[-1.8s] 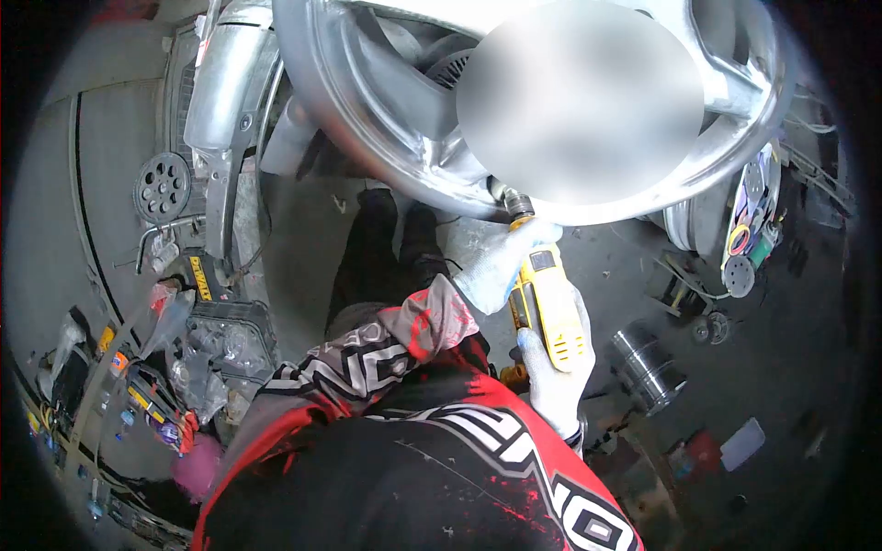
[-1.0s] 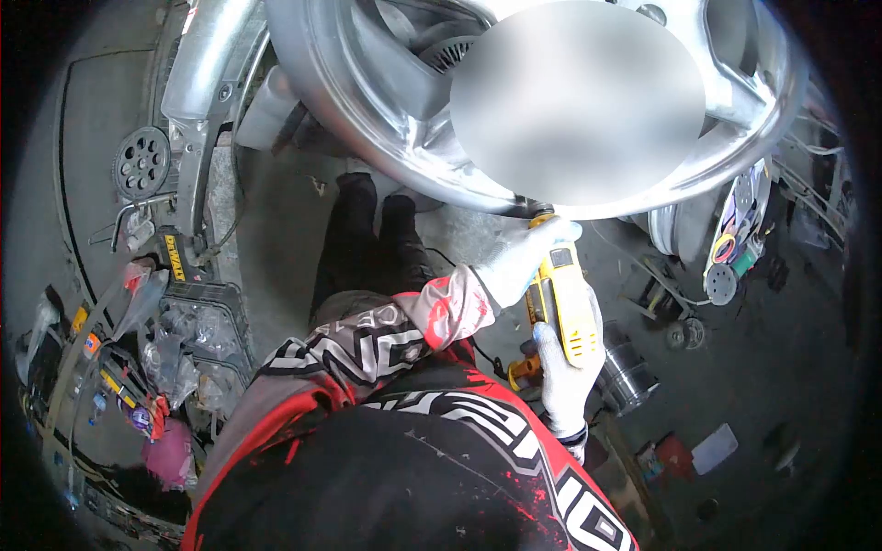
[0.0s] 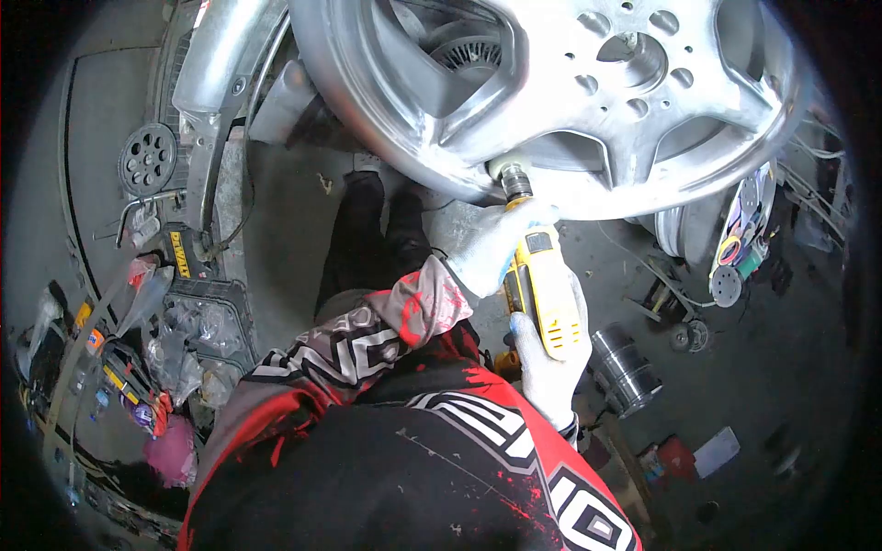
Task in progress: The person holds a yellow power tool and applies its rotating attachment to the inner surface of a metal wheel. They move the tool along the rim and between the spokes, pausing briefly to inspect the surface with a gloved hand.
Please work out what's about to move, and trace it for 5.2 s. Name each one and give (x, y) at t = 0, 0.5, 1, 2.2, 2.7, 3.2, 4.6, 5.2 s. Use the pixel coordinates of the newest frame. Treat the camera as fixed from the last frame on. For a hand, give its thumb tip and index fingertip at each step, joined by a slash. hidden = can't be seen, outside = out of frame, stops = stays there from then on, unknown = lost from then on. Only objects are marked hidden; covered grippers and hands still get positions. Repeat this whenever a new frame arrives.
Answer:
yellow power drill with polishing attachment: (543, 275) (537, 275) (539, 280) (583, 286) (567, 278) (551, 269) (594, 283) (607, 285)
left hand: (543, 206)/(549, 213) (542, 205)/(547, 213) (542, 211)/(549, 218) (592, 224)/(592, 233) (567, 210)/(575, 228) (550, 198)/(558, 210) (592, 219)/(599, 235) (616, 228)/(619, 236)
right hand: (516, 318)/(558, 276) (511, 317)/(557, 272) (514, 320)/(561, 276) (557, 321)/(595, 281) (544, 320)/(592, 276) (523, 315)/(574, 264) (572, 320)/(607, 274) (582, 322)/(623, 279)

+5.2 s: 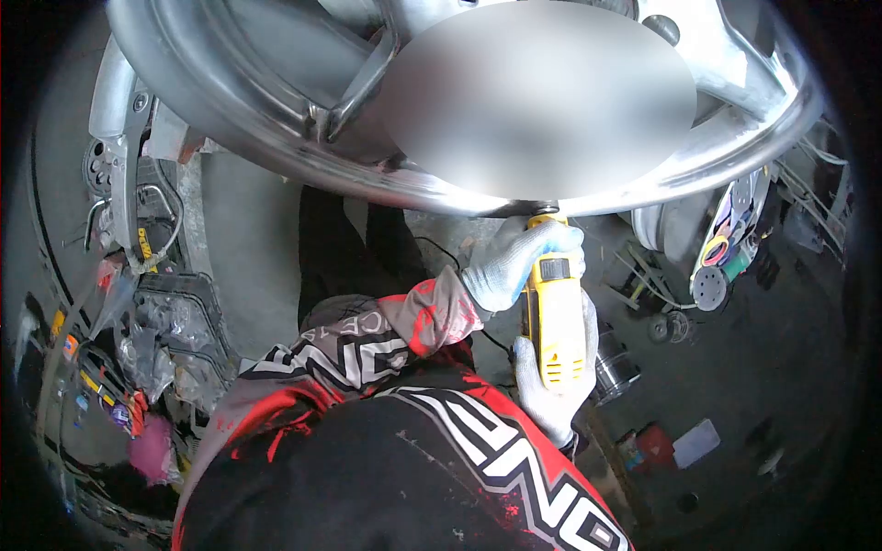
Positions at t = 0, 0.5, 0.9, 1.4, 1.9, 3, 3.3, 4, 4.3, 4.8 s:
yellow power drill with polishing attachment: (555, 302) (559, 310) (563, 315) (529, 302) (531, 301) (498, 296) (512, 299) (498, 295) (459, 297) (502, 299)
left hand: (570, 232)/(576, 240) (576, 244)/(580, 250) (578, 246)/(582, 254) (523, 214)/(542, 244) (530, 211)/(552, 250) (498, 203)/(534, 243) (511, 205)/(545, 249) (497, 201)/(536, 243) (446, 198)/(498, 234) (502, 206)/(541, 249)
right hand: (521, 345)/(577, 294) (525, 352)/(582, 300) (529, 355)/(586, 306) (500, 355)/(559, 291) (502, 348)/(567, 294) (477, 371)/(543, 291) (478, 365)/(553, 288) (467, 387)/(539, 302) (439, 398)/(501, 305) (470, 386)/(538, 307)

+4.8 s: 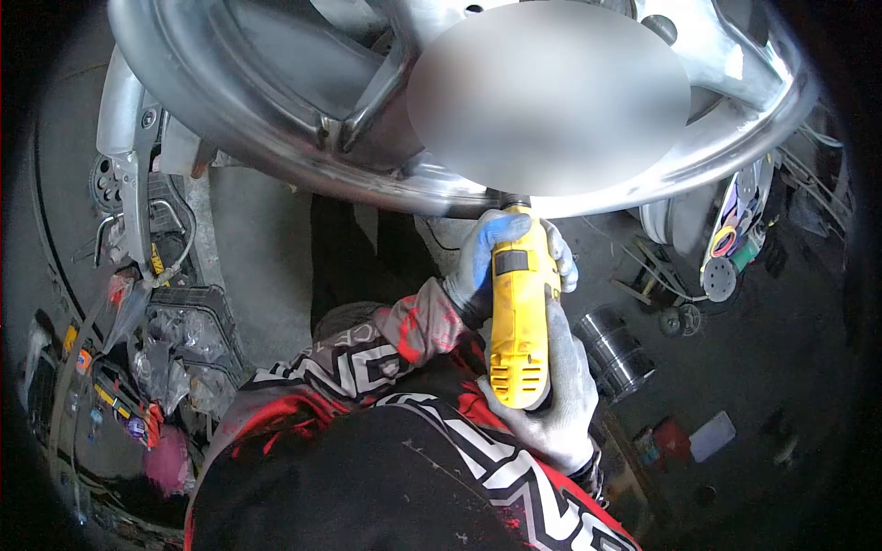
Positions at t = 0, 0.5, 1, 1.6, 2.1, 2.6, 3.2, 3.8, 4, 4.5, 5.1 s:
yellow power drill with polishing attachment: (520, 299) (547, 295) (487, 298) (516, 297) (471, 298) (506, 298) (504, 296) (474, 301) (516, 299) (529, 291) (514, 287)
left hand: (516, 209)/(555, 248) (552, 217)/(581, 250) (469, 212)/(519, 242) (513, 212)/(550, 247) (456, 210)/(505, 237) (498, 209)/(534, 246) (491, 208)/(529, 246) (459, 210)/(502, 246) (507, 211)/(541, 248) (515, 207)/(530, 220) (508, 208)/(511, 220)
right hand: (491, 386)/(554, 306) (510, 380)/(578, 305) (465, 387)/(525, 306) (492, 378)/(551, 303) (455, 389)/(510, 304) (480, 384)/(539, 301) (481, 386)/(537, 302) (449, 387)/(514, 308) (481, 381)/(547, 302) (511, 377)/(562, 299) (508, 378)/(543, 310)

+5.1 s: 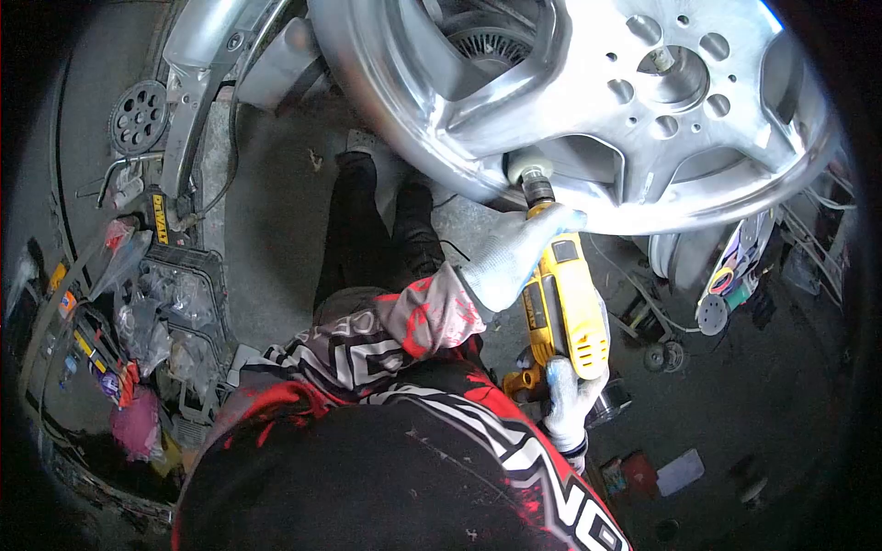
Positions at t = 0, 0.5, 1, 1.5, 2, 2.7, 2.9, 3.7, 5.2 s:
yellow power drill with polishing attachment: (565, 284) (554, 281) (567, 289) (553, 285) (572, 293) (591, 299) (552, 288) (567, 291) (572, 294)
left hand: (573, 214)/(570, 225) (561, 209)/(560, 222) (571, 217)/(577, 228) (560, 212)/(566, 225) (588, 224)/(592, 242) (611, 229)/(613, 258) (552, 210)/(567, 246) (567, 214)/(584, 250) (583, 222)/(596, 259)
right hand: (549, 365)/(581, 309) (532, 361)/(559, 305) (537, 359)/(583, 305) (522, 358)/(575, 297) (536, 353)/(599, 306) (552, 355)/(617, 312) (520, 354)/(579, 293) (539, 357)/(596, 297) (533, 348)/(591, 307)

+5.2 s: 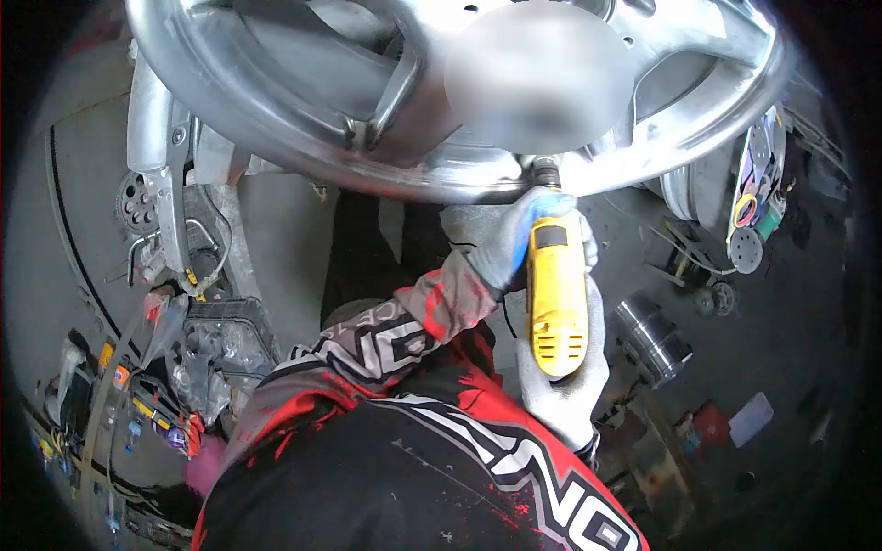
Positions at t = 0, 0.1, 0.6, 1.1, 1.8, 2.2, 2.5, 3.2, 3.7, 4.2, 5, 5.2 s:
yellow power drill with polishing attachment: (554, 273) (523, 274) (557, 281) (571, 282) (556, 287) (552, 290) (586, 282) (522, 288) (549, 286) (570, 276) (505, 287) (478, 295)
left hand: (551, 191)/(577, 227) (518, 192)/(548, 229) (563, 201)/(577, 230) (578, 209)/(582, 225) (557, 212)/(563, 226) (559, 215)/(564, 229) (598, 214)/(602, 227) (515, 207)/(535, 237) (545, 203)/(562, 232) (556, 191)/(582, 226) (487, 206)/(511, 218) (475, 214)/(497, 234)
right hand: (517, 340)/(578, 283) (494, 347)/(552, 281) (530, 341)/(583, 283) (542, 340)/(601, 292) (532, 344)/(579, 291) (529, 344)/(575, 293) (558, 335)/(605, 293) (496, 350)/(550, 288) (525, 344)/(584, 285) (540, 340)/(602, 279) (485, 355)/(534, 285) (449, 356)/(508, 294)

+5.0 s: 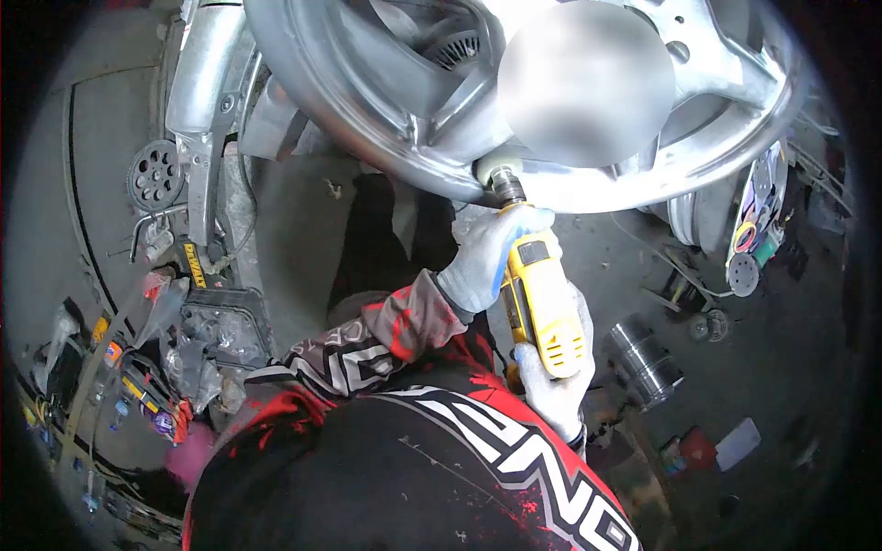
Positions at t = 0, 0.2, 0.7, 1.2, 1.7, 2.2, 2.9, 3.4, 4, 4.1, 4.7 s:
yellow power drill with polishing attachment: (540, 285) (515, 291) (470, 293) (473, 293) (474, 290) (473, 297) (477, 291) (487, 293) (491, 290) (489, 293) (555, 295)
left hand: (529, 211)/(547, 224) (519, 217)/(535, 237) (501, 224)/(501, 256) (503, 233)/(502, 254) (495, 214)/(498, 240) (506, 239)/(499, 252) (513, 240)/(506, 252) (516, 236)/(509, 250) (510, 215)/(510, 229) (505, 219)/(504, 235) (573, 233)/(571, 257)
right hand: (519, 346)/(565, 285) (483, 347)/(540, 292) (423, 334)/(493, 298) (432, 338)/(491, 305) (433, 336)/(505, 317) (435, 341)/(494, 304) (438, 332)/(467, 313) (435, 336)/(477, 314) (455, 346)/(520, 302) (458, 349)/(526, 306) (515, 344)/(563, 308)

